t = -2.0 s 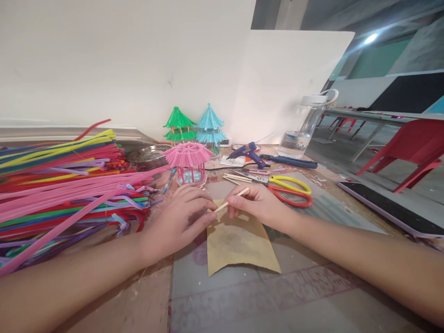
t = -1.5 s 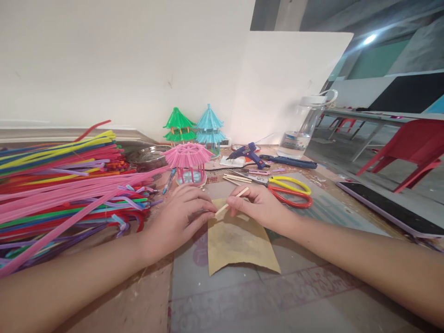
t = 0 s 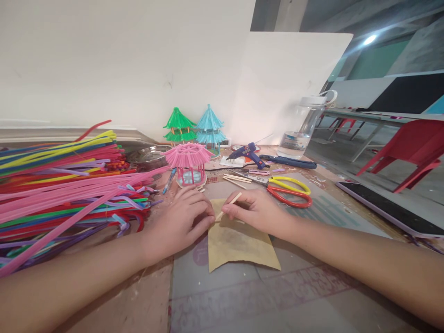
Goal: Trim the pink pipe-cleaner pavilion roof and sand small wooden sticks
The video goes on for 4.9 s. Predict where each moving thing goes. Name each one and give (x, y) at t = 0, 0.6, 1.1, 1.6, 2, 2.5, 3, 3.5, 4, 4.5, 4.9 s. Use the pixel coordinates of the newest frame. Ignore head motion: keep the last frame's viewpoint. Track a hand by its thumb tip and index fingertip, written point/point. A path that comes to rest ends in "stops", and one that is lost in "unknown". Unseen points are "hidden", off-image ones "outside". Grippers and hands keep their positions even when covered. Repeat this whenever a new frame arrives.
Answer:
small wooden stick: (228, 206) (228, 206) (228, 204) (230, 202) (230, 197) (229, 203) (223, 211) (227, 197) (234, 199) (231, 210) (229, 215)
left hand: (215, 216)/(212, 223) (212, 216)/(216, 222) (211, 214)/(217, 218) (215, 215)/(214, 215) (217, 216)/(218, 222) (215, 215)/(218, 222) (215, 215)/(216, 221) (215, 213)/(213, 222) (218, 234)/(220, 211) stops
right hand: (217, 207)/(227, 219) (219, 206)/(227, 219) (221, 204)/(228, 216) (222, 201)/(230, 216) (223, 197)/(225, 200) (221, 209)/(228, 205) (220, 217)/(223, 214) (226, 198)/(223, 195) (226, 199)/(234, 213) (221, 208)/(227, 221) (220, 211)/(225, 223)

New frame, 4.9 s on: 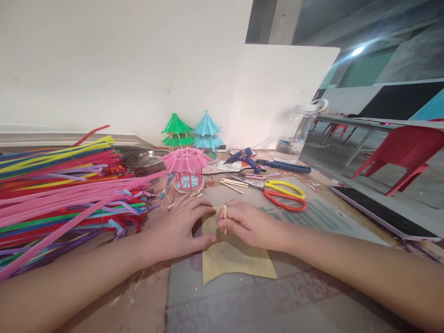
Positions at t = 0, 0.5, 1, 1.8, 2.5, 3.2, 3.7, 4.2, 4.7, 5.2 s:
small wooden stick: (225, 219) (224, 207) (225, 207) (227, 202) (223, 207) (224, 209) stops
left hand: (212, 236)/(215, 216) (213, 235)/(215, 213) (209, 234)/(213, 212) (210, 234)/(214, 213) (212, 234)/(215, 213) (213, 224)/(217, 220) stops
right hand: (217, 215)/(222, 227) (215, 211)/(220, 222) (217, 207)/(221, 218) (219, 203)/(223, 214) (217, 210)/(224, 221) (215, 214)/(216, 215) (213, 216)/(216, 219) stops

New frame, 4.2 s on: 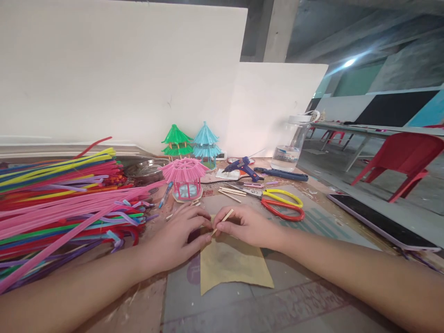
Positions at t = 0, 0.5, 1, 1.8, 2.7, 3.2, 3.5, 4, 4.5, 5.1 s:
left hand: (212, 235)/(216, 235) (211, 236)/(216, 234) (211, 236)/(215, 234) (210, 236)/(214, 235) (211, 236)/(215, 235) (210, 231)/(217, 229) (208, 230)/(211, 225) (210, 230)/(213, 235) (210, 230)/(213, 237) (211, 250)/(215, 230)
right hand: (212, 228)/(215, 231) (213, 226)/(215, 231) (211, 228)/(213, 232) (210, 226)/(214, 231) (214, 217)/(216, 234) (214, 215)/(221, 218) (223, 209)/(223, 213) (221, 209)/(219, 214) (220, 211)/(219, 215) (222, 215)/(229, 228)

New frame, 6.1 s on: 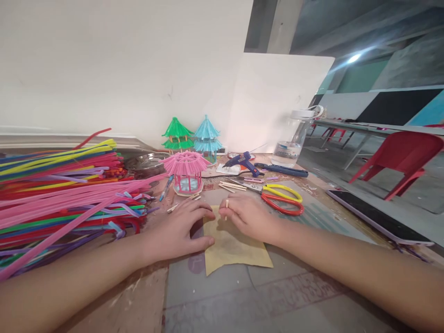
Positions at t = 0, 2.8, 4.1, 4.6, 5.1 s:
small wooden stick: (226, 210) (212, 193) (212, 193) (212, 193) (216, 189)
left hand: (211, 240)/(215, 221) (196, 207)/(201, 207) (204, 224)/(211, 224) (208, 223)/(208, 234) (208, 227)/(208, 236)

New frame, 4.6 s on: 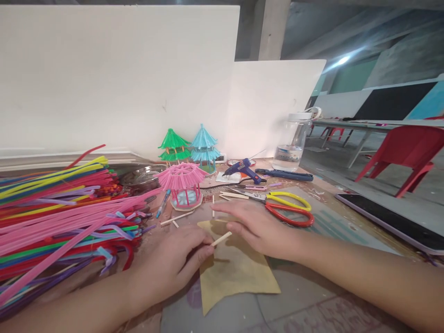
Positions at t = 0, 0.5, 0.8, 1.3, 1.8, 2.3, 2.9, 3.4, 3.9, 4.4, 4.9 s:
small wooden stick: (213, 206) (216, 202) (218, 202) (221, 207) (220, 215) (226, 203) (227, 197) (225, 206) hidden hidden hidden
right hand: (225, 226)/(209, 214) (229, 218)/(215, 215) (229, 211)/(226, 218) (236, 207)/(229, 208) (230, 211)/(227, 214) (236, 204)/(233, 209) (238, 201)/(236, 206) (237, 206)/(231, 210) (234, 208)/(227, 208) (232, 206)/(223, 205) (210, 244)/(201, 253)

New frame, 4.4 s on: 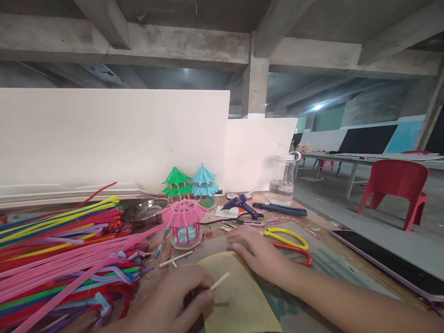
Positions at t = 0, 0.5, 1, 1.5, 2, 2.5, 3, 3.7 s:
small wooden stick: (219, 281) (221, 287) (225, 275) (226, 277) (225, 281) (228, 275) (227, 271) (224, 268)
left hand: (207, 293)/(207, 300) (209, 294)/(206, 302) (211, 293)/(209, 303) (217, 291)/(210, 300) (215, 289)/(212, 305) (217, 293)/(211, 304) (216, 290)/(214, 308) (216, 289)/(210, 304)
right hand: (234, 245)/(226, 243) (214, 288)/(205, 298) (228, 263)/(218, 276) (237, 260)/(223, 282) (228, 279)/(221, 285) (229, 270)/(224, 270) (236, 261)/(237, 252) (238, 254)/(241, 257)

